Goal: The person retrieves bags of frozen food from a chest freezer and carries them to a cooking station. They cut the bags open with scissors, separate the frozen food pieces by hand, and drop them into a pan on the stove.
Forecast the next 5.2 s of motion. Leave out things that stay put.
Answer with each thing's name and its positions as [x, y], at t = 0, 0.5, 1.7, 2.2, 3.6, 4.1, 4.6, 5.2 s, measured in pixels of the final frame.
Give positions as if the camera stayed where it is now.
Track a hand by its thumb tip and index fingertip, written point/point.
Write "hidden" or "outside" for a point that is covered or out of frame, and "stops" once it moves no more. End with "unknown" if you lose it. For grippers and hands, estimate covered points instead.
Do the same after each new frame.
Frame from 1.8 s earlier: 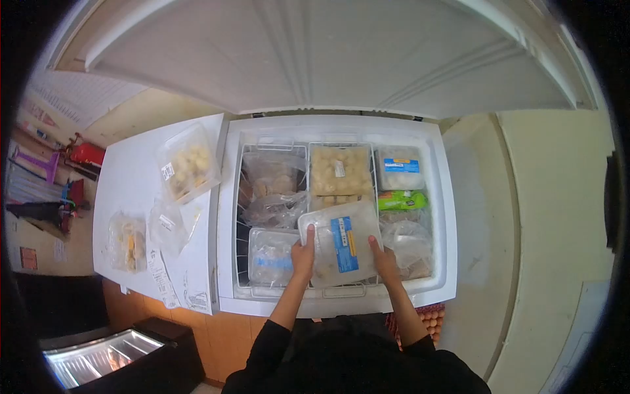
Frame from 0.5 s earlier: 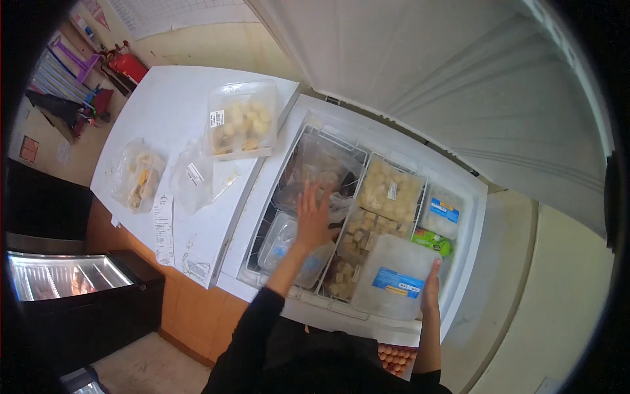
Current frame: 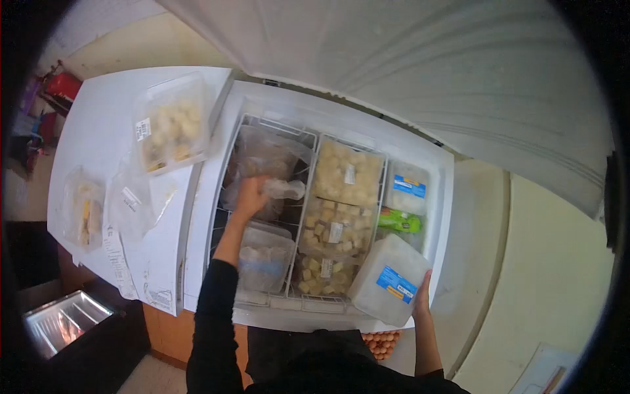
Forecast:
frosted plastic tub with blue label: [391, 281] [437, 317] [317, 216] [266, 192] stops
crumpled clear plastic bag: [280, 191] [435, 209] [402, 238] stops
clear bag of round patties: [268, 158] [268, 158] [274, 164] [284, 143] [286, 152] [282, 139] stops
small empty clear plastic bag: [261, 264] [261, 264] [261, 264] [261, 264] [253, 260] [254, 272] [110, 155] [111, 141]
left hand: [269, 194]/[271, 183] [422, 218]/[426, 199] [262, 146]/[263, 142] [269, 128]/[272, 124] [269, 174]/[276, 140] [265, 285]/[252, 252] [107, 167]/[78, 156] [156, 204]/[127, 183]
right hand: [432, 273]/[416, 269] [463, 324]/[450, 312] [369, 197]/[356, 202] [304, 168]/[311, 174] [273, 250]/[268, 228] [250, 276]/[241, 262] [283, 240]/[278, 222] [197, 126]/[219, 120]

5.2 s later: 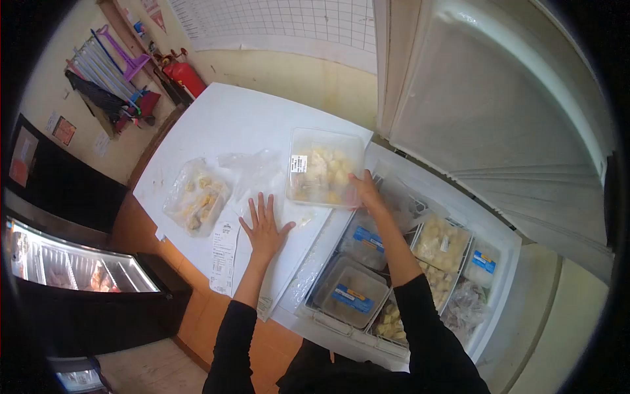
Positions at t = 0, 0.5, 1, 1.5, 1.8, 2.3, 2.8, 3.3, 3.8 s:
clear tub of dumplings with white label: [326, 168] [376, 244] [374, 235] stops
left hand: [295, 225]/[271, 197] [290, 202]/[274, 185] [357, 266]/[356, 255] [374, 300]/[379, 291] [399, 300]/[404, 285] [398, 280]/[396, 274] [400, 282]/[398, 276] [402, 281]/[401, 273] [408, 285]/[410, 280]
right hand: [349, 175]/[360, 174] [403, 259]/[405, 253] [388, 249]/[397, 245] [443, 311]/[452, 305] [434, 314]/[442, 309] [441, 307]/[438, 309] [444, 308]/[435, 311] [446, 305]/[440, 306] [458, 312]/[450, 313]

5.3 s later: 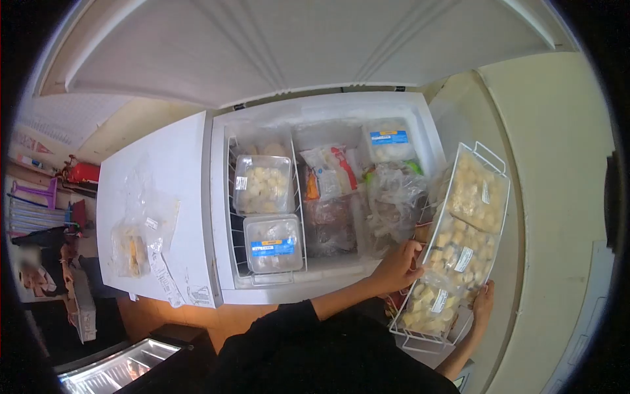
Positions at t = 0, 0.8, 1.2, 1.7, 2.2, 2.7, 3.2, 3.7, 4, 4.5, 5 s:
white and red bag of frozen fries: [331, 170] [331, 170] [331, 170] [328, 169] [323, 181] [335, 184] [323, 180] [334, 168] [323, 175] stops
left hand: [422, 269]/[419, 252] [263, 261]/[262, 255] [260, 281]/[255, 272] [266, 275]/[256, 271] [267, 275]/[257, 272] [268, 274]/[261, 270] [268, 276]/[261, 272] [262, 283]/[257, 278] [264, 283]/[258, 279] [267, 282]/[259, 273] [266, 285]/[257, 274]
right hand: [485, 285]/[480, 286] [345, 215]/[343, 211] [324, 207]/[326, 204] [342, 172]/[348, 199] [338, 187]/[342, 190] [346, 183]/[341, 180] [334, 180]/[328, 179] [327, 158]/[333, 152] [340, 162]/[346, 156] [288, 238]/[286, 237] [287, 235]/[284, 232]

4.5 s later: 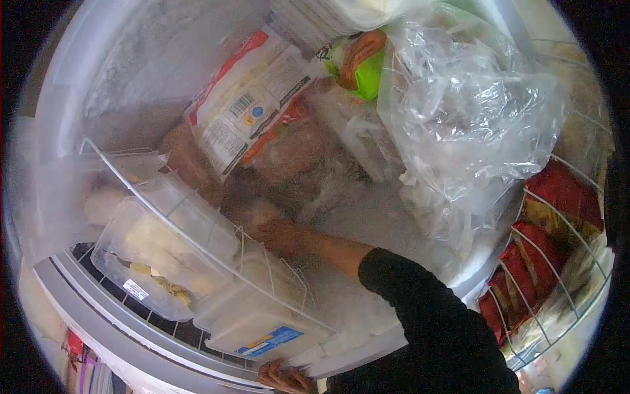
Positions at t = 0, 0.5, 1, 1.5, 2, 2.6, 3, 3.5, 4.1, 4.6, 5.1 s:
large clear bag of brownish food packs: [264, 222] [266, 223] [266, 217] [298, 191] [294, 193] [293, 194] [293, 189] [291, 196] [296, 188] [298, 186] [283, 196]
left hand: [296, 369]/[277, 361] [297, 369]/[275, 362] [292, 369]/[278, 366] [290, 370]/[277, 365] [292, 371]/[279, 364] [291, 371]/[280, 364] [290, 370]/[280, 364] [291, 371]/[282, 369] [348, 370]/[352, 370] [346, 357]/[345, 357] [390, 350]/[389, 344]
right hand: [263, 242]/[260, 236] [258, 235]/[252, 230] [271, 243]/[273, 240] [335, 181]/[338, 167] [307, 195]/[293, 183] [274, 194]/[258, 182] [302, 177]/[285, 159] [330, 172]/[308, 154] [321, 215]/[320, 205] [308, 213]/[311, 205] [327, 192]/[324, 183]

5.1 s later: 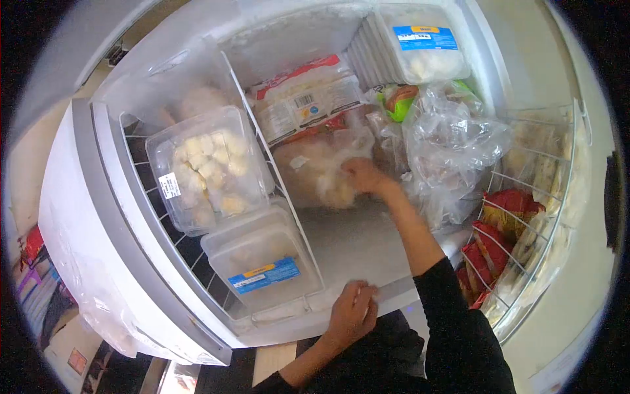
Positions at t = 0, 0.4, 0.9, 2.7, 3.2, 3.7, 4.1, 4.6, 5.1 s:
white wire basket of food tubs: [520, 217] [520, 217] [520, 217] [520, 217] [454, 164] [342, 106] [350, 159] [348, 158] [340, 178]
labelled clear bag of yellow nuggets: [338, 190] [355, 207] [334, 182] [92, 278] stops
left hand: [371, 300]/[373, 290] [346, 228]/[350, 229] [286, 277]/[306, 230] unknown
right hand: [348, 178]/[346, 173] [368, 204]/[363, 196] [397, 390]/[393, 365] unknown

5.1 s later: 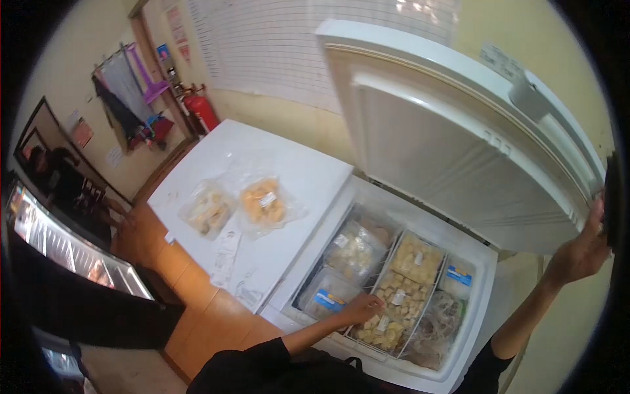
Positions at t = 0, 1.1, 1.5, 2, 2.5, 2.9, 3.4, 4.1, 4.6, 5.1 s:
labelled clear bag of yellow nuggets: [264, 202] [271, 206] [270, 206] [271, 198] [271, 198] [271, 198] [271, 198] [272, 207] [251, 204] [185, 190]
white chest freezer lid: [463, 143] [406, 121] [406, 121] [456, 153] [393, 288] [379, 293] [369, 254] stops
long white paper receipt: [225, 257] [225, 257] [225, 257] [225, 257] [225, 257] [224, 246] [238, 247] [178, 232] [193, 257] [161, 242]
clear bag of assorted frozen snacks: [209, 209] [209, 209] [209, 209] [209, 209] [209, 209] [209, 209] [209, 209] [209, 209] [204, 210] [170, 209]
left hand: [379, 307]/[380, 304] [265, 234]/[261, 231] [277, 231]/[257, 215] [283, 229]/[262, 215] [257, 221]/[246, 207] [216, 256]/[212, 251] [229, 248]/[219, 244] [182, 219]/[179, 226] [188, 219]/[190, 227] [155, 210]/[159, 216]
right hand: [595, 213]/[602, 200] [274, 205]/[294, 202] [436, 130]/[461, 112] [551, 110]/[561, 132] outside [328, 374]/[335, 372] [237, 223]/[243, 226] [264, 204]/[290, 195] [246, 203]/[273, 187] [186, 182]/[193, 180]

